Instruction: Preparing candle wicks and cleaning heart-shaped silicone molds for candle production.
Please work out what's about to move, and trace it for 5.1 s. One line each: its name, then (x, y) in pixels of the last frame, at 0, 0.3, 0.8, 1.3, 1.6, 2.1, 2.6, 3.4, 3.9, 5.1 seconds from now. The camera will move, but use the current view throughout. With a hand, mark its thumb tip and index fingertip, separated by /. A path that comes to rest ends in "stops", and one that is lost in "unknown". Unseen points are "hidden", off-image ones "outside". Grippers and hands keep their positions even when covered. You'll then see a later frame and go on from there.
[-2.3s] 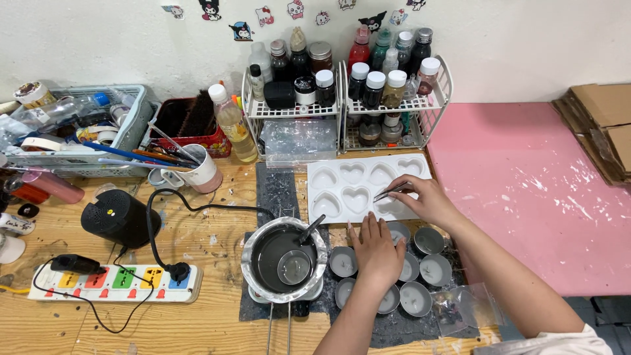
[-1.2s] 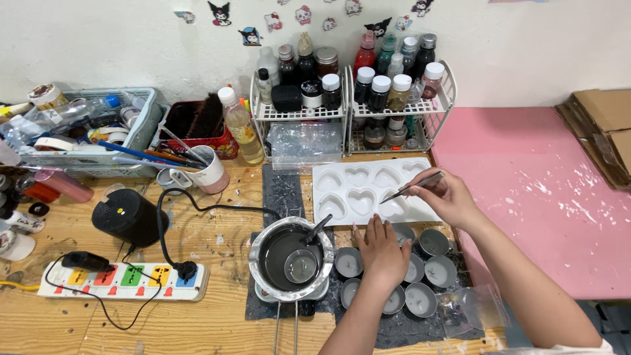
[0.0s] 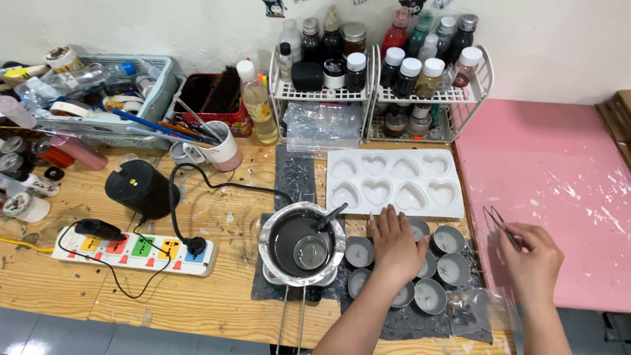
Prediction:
white silicone heart mold: (393, 182) (393, 182) (393, 182) (393, 182) (393, 182) (393, 182) (393, 182) (393, 182) (393, 182) (412, 181)
left hand: (425, 238)/(399, 213) (425, 238)/(399, 213) (428, 240)/(404, 211) (425, 244)/(407, 212) (425, 243)/(406, 214) (426, 243)/(405, 215) (429, 241)/(401, 211) (429, 241)/(403, 217) (422, 236)/(394, 211) (414, 211)/(382, 190)
right hand: (503, 233)/(505, 229) (489, 234)/(495, 225) (345, 194)/(341, 185) (341, 194)/(340, 186) (342, 194)/(341, 190) (341, 196)/(338, 192) (341, 198)/(341, 193) (425, 199)/(424, 193) (467, 217)/(475, 214) (395, 178)/(400, 168)

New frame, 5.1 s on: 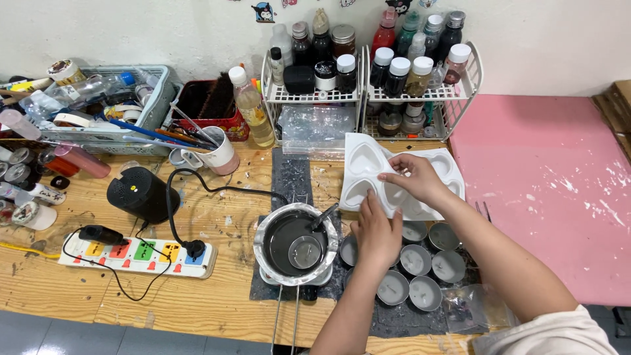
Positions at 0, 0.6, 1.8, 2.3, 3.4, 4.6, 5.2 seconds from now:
white silicone heart mold: (397, 180) (410, 186) (412, 180) (414, 180) (408, 192) (434, 186) (434, 186)
left hand: (399, 210)/(368, 190) (398, 201)/(393, 199) (395, 202)/(396, 200) (397, 202)/(398, 202) (404, 208)/(402, 207) (404, 205)/(399, 190) (407, 205)/(404, 191)
right hand: (381, 178)/(387, 168) (410, 185)/(409, 176) (406, 214)/(406, 203) (414, 206)/(415, 200) (360, 178)/(363, 145) (414, 140)/(429, 138) (411, 138)/(427, 137)

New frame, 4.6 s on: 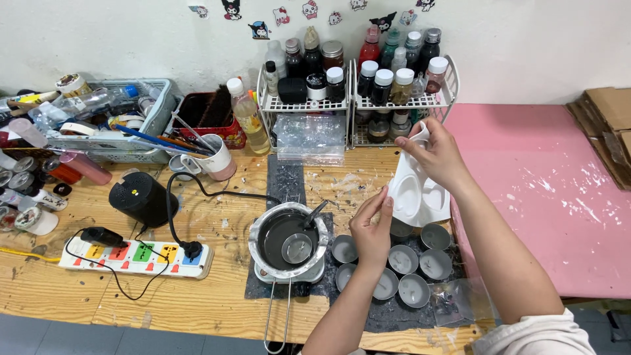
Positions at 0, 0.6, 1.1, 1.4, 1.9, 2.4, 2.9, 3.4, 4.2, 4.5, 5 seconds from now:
white silicone heart mold: (419, 183) (419, 183) (415, 184) (416, 184) (418, 185) (407, 184) (401, 181) (405, 179) (404, 179) (398, 182) (405, 186)
left hand: (390, 200)/(386, 186) (393, 200)/(390, 187) (389, 200)/(384, 197) (383, 196)/(386, 194) (388, 197)/(392, 197) (376, 196)/(374, 183) (370, 201)/(371, 183) (370, 203)/(378, 183) (365, 197)/(370, 183) (352, 199)/(360, 180) (364, 203)/(376, 194)
right hand: (398, 140)/(412, 139) (395, 139)/(410, 138) (393, 141)/(410, 140) (398, 141)/(414, 139) (397, 141)/(415, 140) (395, 150)/(405, 133) (396, 179)/(400, 164) (384, 187)/(386, 177) (344, 206)/(346, 198) (306, 229)/(302, 216) (391, 155)/(388, 149)

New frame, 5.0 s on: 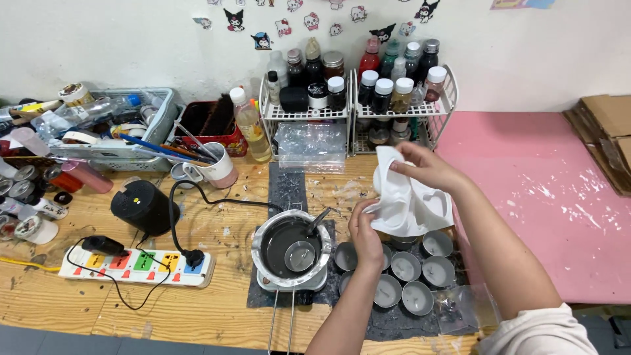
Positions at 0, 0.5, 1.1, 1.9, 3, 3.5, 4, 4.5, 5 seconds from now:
left hand: (367, 213)/(378, 203) (364, 213)/(364, 199) (377, 203)/(379, 202) (379, 205)/(381, 203) (383, 205)/(384, 203) (383, 206)/(385, 201) (384, 205)/(387, 201) (381, 205)/(382, 200) (381, 201)/(379, 197)
right hand: (393, 165)/(389, 159) (396, 170)/(403, 164) (391, 173)/(406, 170) (403, 203)/(400, 193) (396, 202)/(395, 192) (387, 209)/(389, 196) (390, 201)/(390, 194) (392, 195)/(390, 188) (319, 240)/(318, 229)

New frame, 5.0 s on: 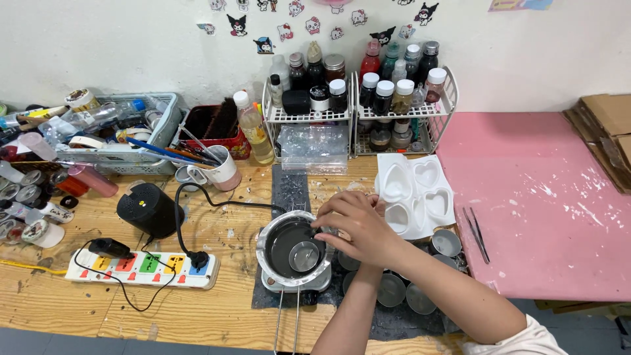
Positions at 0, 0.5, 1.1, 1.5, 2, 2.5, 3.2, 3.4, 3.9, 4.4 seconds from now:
left hand: (382, 200)/(380, 195) (375, 199)/(380, 197) (375, 200)/(374, 197) (375, 201)/(375, 199) (372, 199)/(374, 200) (393, 202)/(377, 199) (399, 207)/(383, 200) (401, 207)/(383, 200) (408, 213)/(393, 207) (407, 211)/(393, 207)
right hand: (320, 239)/(319, 228) (411, 170)/(410, 164) (418, 171)/(416, 172) (422, 166)/(421, 171) (415, 166)/(416, 167) (413, 174)/(416, 172) (411, 205)/(411, 186) (413, 209)/(407, 192) (417, 215)/(419, 194) (419, 212)/(425, 201)

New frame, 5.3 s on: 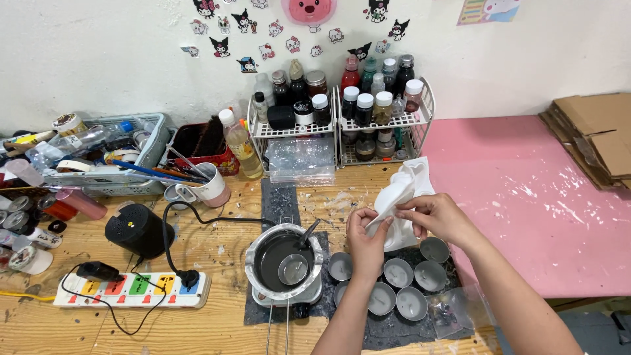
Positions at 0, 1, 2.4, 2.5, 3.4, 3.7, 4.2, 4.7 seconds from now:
left hand: (390, 219)/(376, 214) (390, 220)/(376, 217) (361, 217)/(359, 213) (350, 227)/(352, 214) (375, 218)/(358, 214) (371, 216)/(356, 213) stops
right hand: (402, 215)/(398, 214) (405, 215)/(397, 204) (341, 234)/(330, 225) (323, 251)/(297, 245) (299, 261)/(293, 256) (303, 262)/(298, 254) (328, 251)/(321, 245) (394, 199)/(392, 184)

